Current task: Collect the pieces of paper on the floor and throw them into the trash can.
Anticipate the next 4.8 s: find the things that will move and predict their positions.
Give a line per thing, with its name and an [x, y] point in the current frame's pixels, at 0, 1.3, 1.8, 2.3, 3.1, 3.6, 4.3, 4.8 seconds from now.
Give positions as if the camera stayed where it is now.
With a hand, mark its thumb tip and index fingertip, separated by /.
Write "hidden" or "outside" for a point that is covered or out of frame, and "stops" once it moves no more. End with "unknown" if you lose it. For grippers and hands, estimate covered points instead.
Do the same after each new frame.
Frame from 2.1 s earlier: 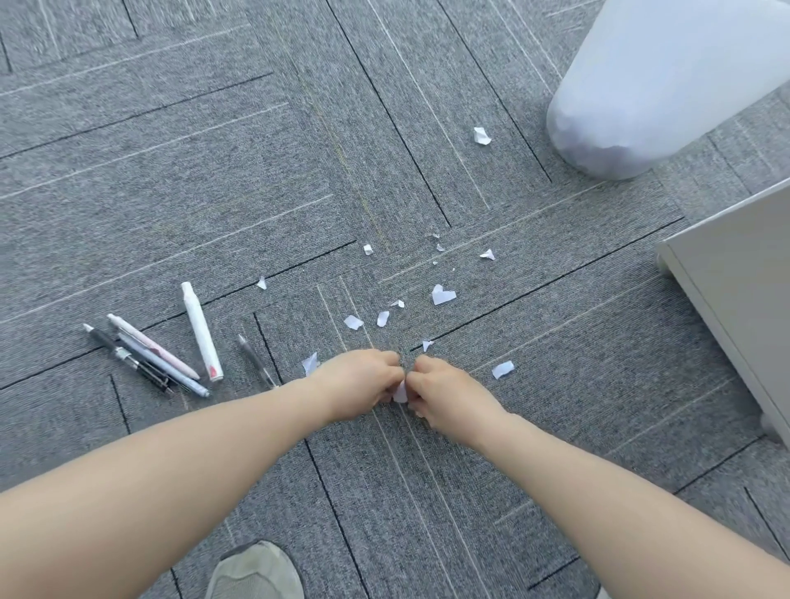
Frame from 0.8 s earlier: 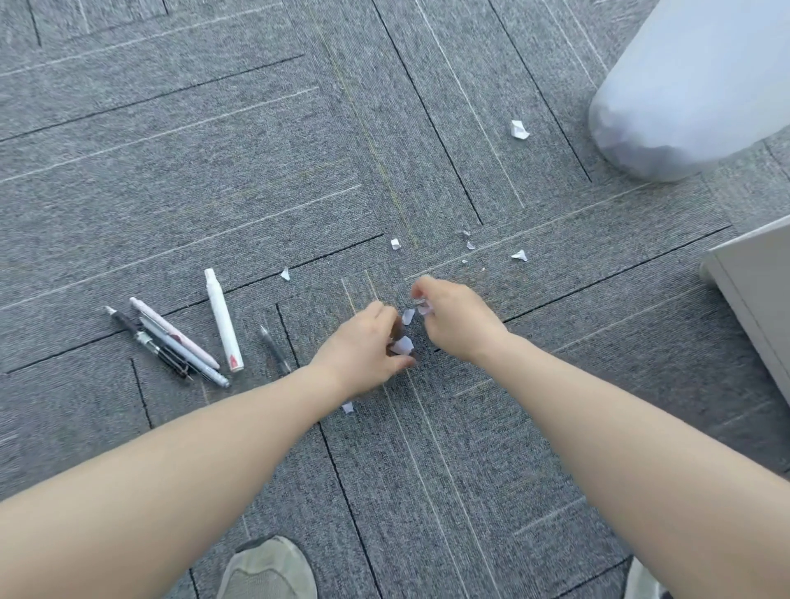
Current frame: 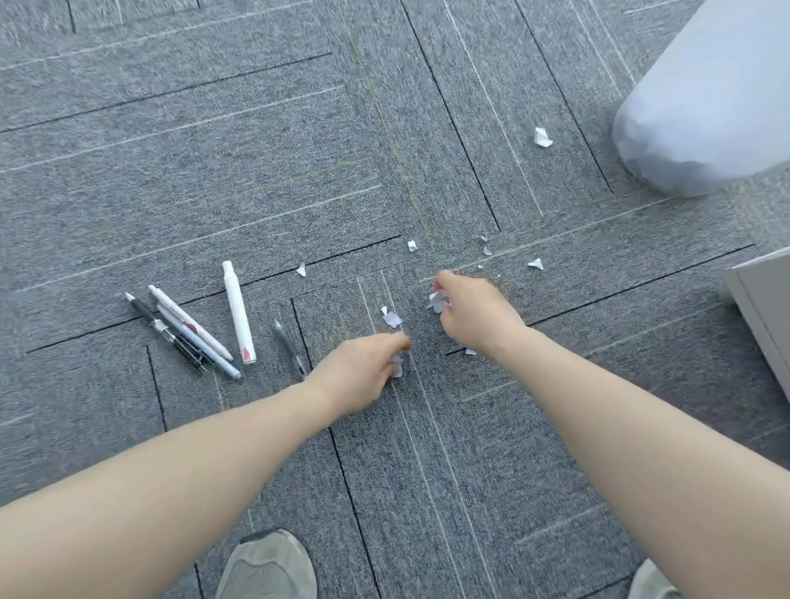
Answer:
left hand: [398, 360]/[407, 348] outside outside [412, 143]/[424, 150] [306, 264]/[298, 270] [376, 304]/[389, 292] [409, 311]/[398, 313] [372, 294]/[367, 296]
right hand: [447, 305]/[438, 293] outside outside [498, 152]/[483, 157] [413, 231]/[418, 238] [483, 232]/[484, 235] [477, 248]/[478, 243] [504, 265]/[496, 256]

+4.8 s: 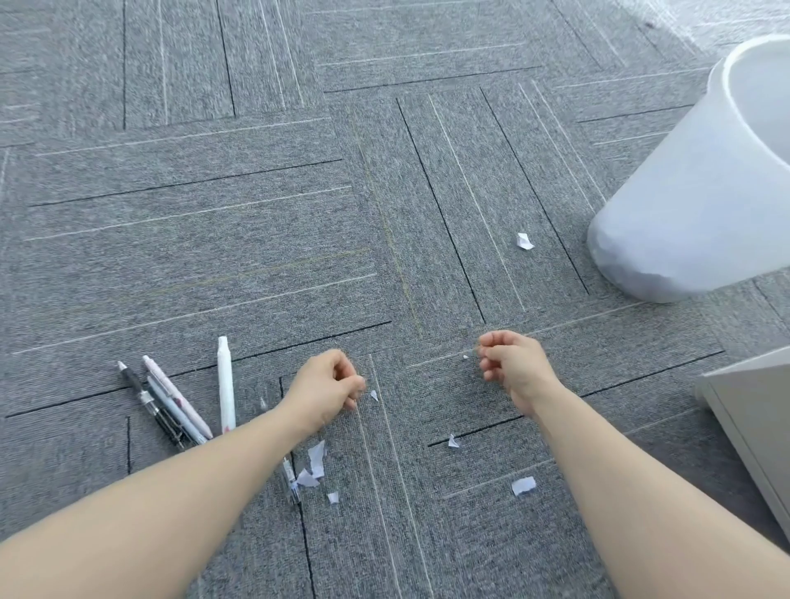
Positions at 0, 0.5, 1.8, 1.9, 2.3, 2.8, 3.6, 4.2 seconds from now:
left hand: [358, 379]/[354, 381] [326, 383]/[333, 401] [362, 371]/[358, 381] [351, 371]/[352, 377] [340, 387]/[361, 399] [421, 416]/[435, 439] [461, 434]/[453, 430] [319, 385]/[334, 403]
right hand: [488, 357]/[480, 348] [469, 342]/[472, 350] [511, 378]/[500, 369] [505, 372]/[490, 371] [485, 360]/[489, 368] [538, 437]/[519, 440] [515, 482]/[528, 470] [451, 443]/[431, 446]

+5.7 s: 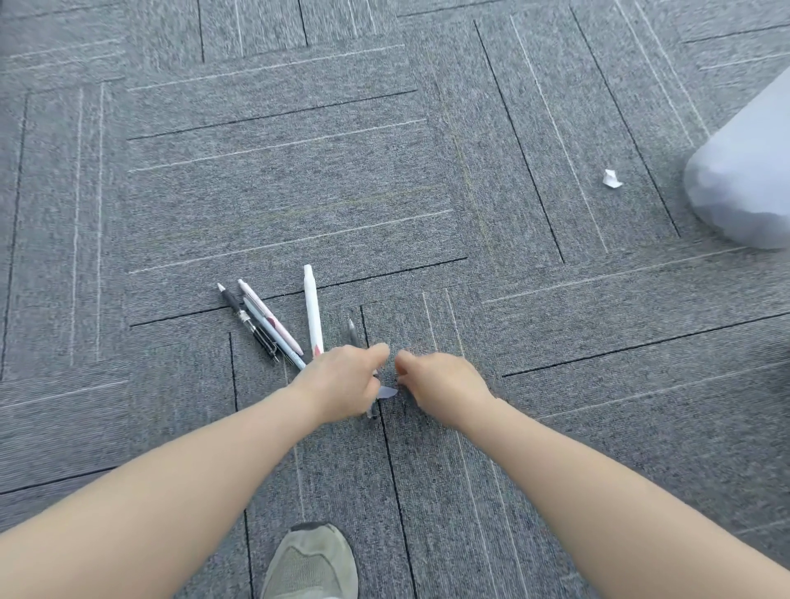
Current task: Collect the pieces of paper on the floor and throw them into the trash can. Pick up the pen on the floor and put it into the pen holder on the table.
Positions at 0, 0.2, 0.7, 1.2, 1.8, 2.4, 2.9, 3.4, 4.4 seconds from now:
curved paper scrap: [386, 393] [386, 393] [386, 393] [443, 303] [510, 196] [554, 160] hidden hidden hidden
left hand: [371, 371]/[371, 369] [397, 372]/[367, 382] [384, 378]/[379, 374] [387, 376]/[386, 378] [505, 201]/[512, 207] [559, 156]/[560, 170] outside outside [283, 292]/[272, 300]
right hand: [401, 373]/[406, 367] [411, 354]/[415, 362] [454, 342]/[432, 343] [471, 308]/[464, 323] [634, 173]/[626, 168] [623, 125]/[625, 155] outside outside [351, 323]/[374, 338]

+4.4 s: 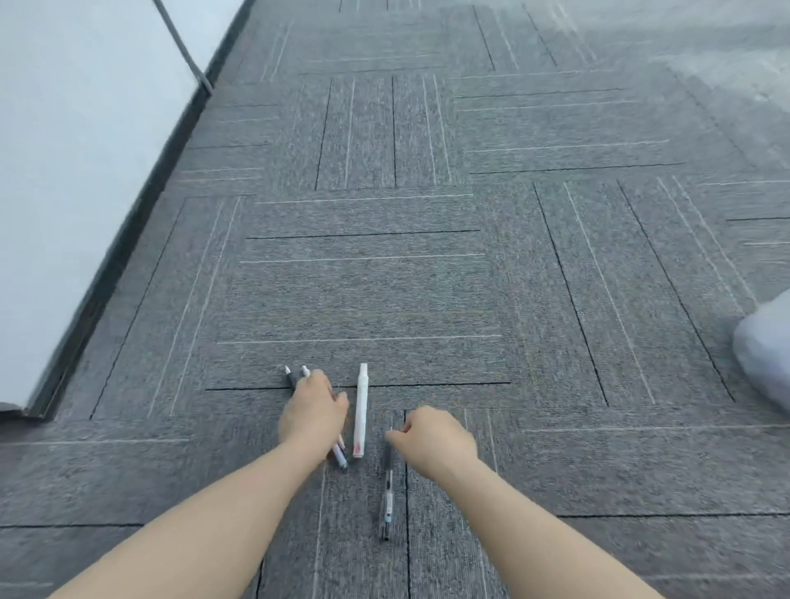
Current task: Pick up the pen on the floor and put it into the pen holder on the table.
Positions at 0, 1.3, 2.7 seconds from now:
bunch of three pens (black, pink, blue): [320, 417] [387, 297] hidden
white marker pen: [360, 410] [457, 320] hidden
clear gray pen: [388, 487] [441, 316] hidden
left hand: [339, 388]/[328, 394] [402, 301]/[405, 307] unknown
right hand: [394, 430]/[414, 450] [438, 326]/[440, 320] unknown

